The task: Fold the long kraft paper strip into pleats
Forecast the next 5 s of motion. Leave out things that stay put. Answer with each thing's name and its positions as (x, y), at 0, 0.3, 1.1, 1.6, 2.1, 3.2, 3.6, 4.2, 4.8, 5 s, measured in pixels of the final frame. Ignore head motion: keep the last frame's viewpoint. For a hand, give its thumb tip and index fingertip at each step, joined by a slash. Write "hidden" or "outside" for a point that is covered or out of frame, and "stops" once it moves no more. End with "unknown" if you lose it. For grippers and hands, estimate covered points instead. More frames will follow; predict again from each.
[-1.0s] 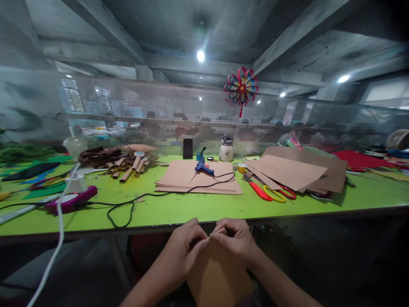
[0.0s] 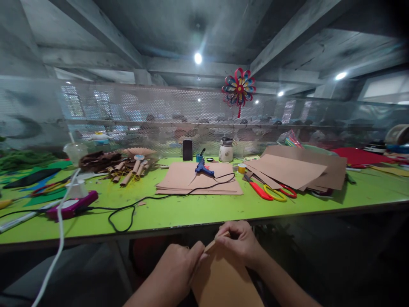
brown kraft paper strip: (224, 280) (223, 278) (224, 274) (220, 270) (225, 270) (183, 259) (211, 259) (213, 242) (213, 235) (213, 236)
left hand: (205, 255)/(200, 265) (200, 254)/(201, 273) (201, 243)/(201, 254) (198, 228)/(195, 242) (215, 224)/(214, 229) unknown
right hand: (217, 240)/(219, 244) (218, 239)/(219, 243) (221, 227)/(224, 232) (228, 216)/(224, 227) (229, 212)/(229, 226) (222, 229)/(218, 230) (225, 215)/(225, 223) (211, 213)/(211, 216) (214, 208)/(212, 209) (215, 210)/(213, 210)

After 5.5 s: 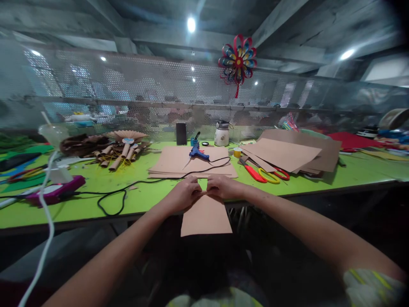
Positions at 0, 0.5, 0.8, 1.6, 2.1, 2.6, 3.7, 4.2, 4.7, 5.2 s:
brown kraft paper strip: (205, 216) (206, 215) (206, 216) (207, 216) (209, 221) (211, 224) (211, 235) (215, 242) (214, 259) (213, 256)
left hand: (203, 192)/(200, 196) (199, 193)/(198, 200) (195, 196)/(196, 201) (200, 190)/(198, 196) (210, 190)/(206, 200) (208, 192)/(201, 201) (197, 226)/(203, 226) (194, 233)/(205, 223) (184, 243)/(189, 239) (186, 242)/(193, 240)
right hand: (207, 193)/(210, 194) (214, 194)/(215, 196) (218, 194)/(219, 196) (219, 197)/(219, 198) (221, 195)/(214, 194) (219, 190)/(213, 184) (221, 213)/(215, 205) (221, 215)/(216, 222) (226, 212)/(220, 222) (214, 221)/(214, 223)

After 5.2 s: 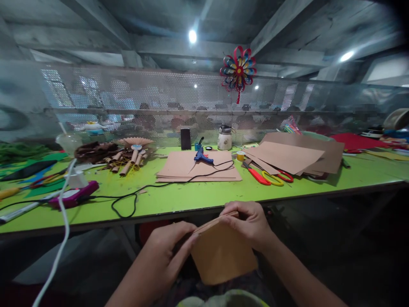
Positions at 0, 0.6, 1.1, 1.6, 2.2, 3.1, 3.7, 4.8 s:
brown kraft paper strip: (222, 252) (224, 258) (200, 254) (213, 230) (212, 212) stops
left hand: (197, 239)/(203, 238) (206, 226)/(204, 235) unknown
right hand: (222, 220)/(222, 222) (228, 205)/(219, 209) (219, 226)/(215, 221) (218, 197)/(218, 196) (205, 194)/(205, 193) (213, 194)/(211, 193) (212, 194)/(213, 196) (226, 195)/(223, 198)

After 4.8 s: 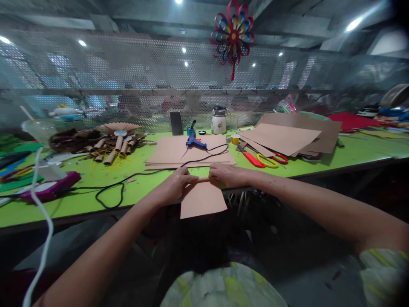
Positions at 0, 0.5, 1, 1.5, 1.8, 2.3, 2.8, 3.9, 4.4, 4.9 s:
brown kraft paper strip: (203, 199) (202, 199) (203, 201) (209, 198) (226, 218) (212, 220) (216, 222) (205, 257) (195, 210) (193, 163)
left hand: (198, 184)/(201, 183) (196, 183)/(198, 186) (201, 178)/(187, 186) (202, 190)/(206, 192) (211, 192)/(220, 188) (208, 200)/(213, 196) (201, 212)/(207, 207) (184, 237)/(188, 247) (176, 189)/(172, 191) (203, 169)/(201, 181)
right hand: (218, 180)/(215, 183) (215, 183)/(213, 183) (215, 181)/(213, 182) (219, 181)/(214, 181) (220, 178)/(210, 180) (225, 192)/(211, 176) (213, 203)/(213, 203) (209, 231)/(209, 232) (207, 189)/(205, 190) (198, 189)/(199, 184)

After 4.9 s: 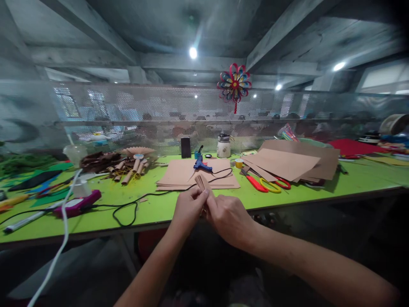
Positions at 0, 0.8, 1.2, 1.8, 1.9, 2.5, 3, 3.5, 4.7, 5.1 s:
brown kraft paper strip: (203, 185) (204, 213) (204, 215) (203, 216) (204, 216) (203, 215) (203, 216) (203, 217) (204, 221) (203, 217)
left hand: (211, 191)/(209, 201) (204, 195)/(203, 202) (203, 196)/(201, 202) (202, 199)/(199, 201) (202, 199)/(199, 201) (199, 200)/(201, 202) (199, 201)/(201, 204) (197, 202)/(203, 203) (206, 199)/(195, 205) (203, 198)/(198, 206)
right hand: (206, 209)/(207, 205) (216, 196)/(213, 198) (209, 197)/(209, 198) (203, 201)/(204, 200) (203, 201)/(204, 200) (208, 200)/(208, 201) (212, 202)/(210, 203) (212, 203)/(206, 202) (214, 202)/(208, 199) (214, 195)/(208, 188)

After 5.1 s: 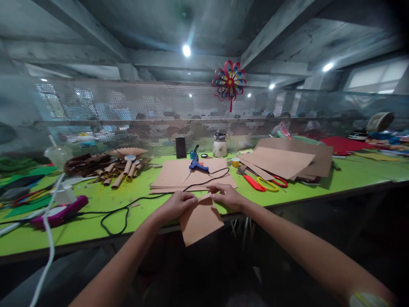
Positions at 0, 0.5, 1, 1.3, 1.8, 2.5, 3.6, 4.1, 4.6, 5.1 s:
brown kraft paper strip: (201, 221) (202, 219) (200, 222) (200, 222) (196, 224) (198, 225) (199, 217) (199, 211) (201, 222) (208, 219)
left hand: (200, 200)/(194, 209) (198, 202)/(198, 208) (194, 207)/(195, 211) (192, 205)/(191, 211) (187, 207)/(186, 212) (199, 204)/(194, 211) (189, 203)/(187, 208) (191, 199)/(192, 203) (211, 210)/(226, 224) (194, 192)/(196, 192)
right hand: (211, 197)/(205, 189) (205, 196)/(207, 201) (203, 202)/(201, 202) (204, 200)/(203, 205) (200, 205)/(198, 207) (202, 205)/(203, 208) (205, 194)/(210, 201) (221, 189)/(213, 184) (214, 208)/(210, 203) (208, 206)/(208, 205)

